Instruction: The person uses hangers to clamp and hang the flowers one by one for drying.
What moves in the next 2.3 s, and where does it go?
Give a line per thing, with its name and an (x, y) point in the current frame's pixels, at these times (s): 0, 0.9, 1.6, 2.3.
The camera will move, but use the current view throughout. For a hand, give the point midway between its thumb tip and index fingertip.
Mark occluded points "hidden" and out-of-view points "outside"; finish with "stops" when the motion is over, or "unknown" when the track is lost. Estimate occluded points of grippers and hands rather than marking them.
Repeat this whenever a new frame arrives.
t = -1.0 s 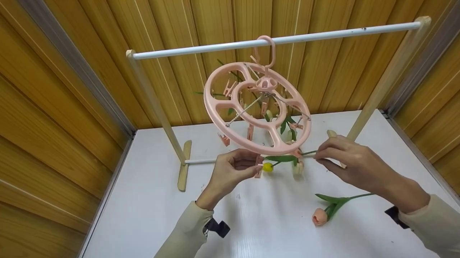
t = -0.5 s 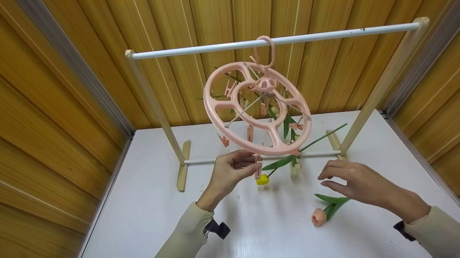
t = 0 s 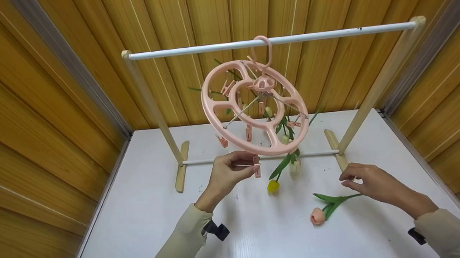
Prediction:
right hand: (346, 187) (359, 192) (373, 199) (370, 193)

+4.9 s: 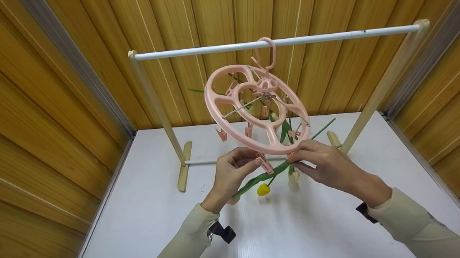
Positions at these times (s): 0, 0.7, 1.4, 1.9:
pink tulip: (270, 174) (269, 173) (268, 172) (267, 162)

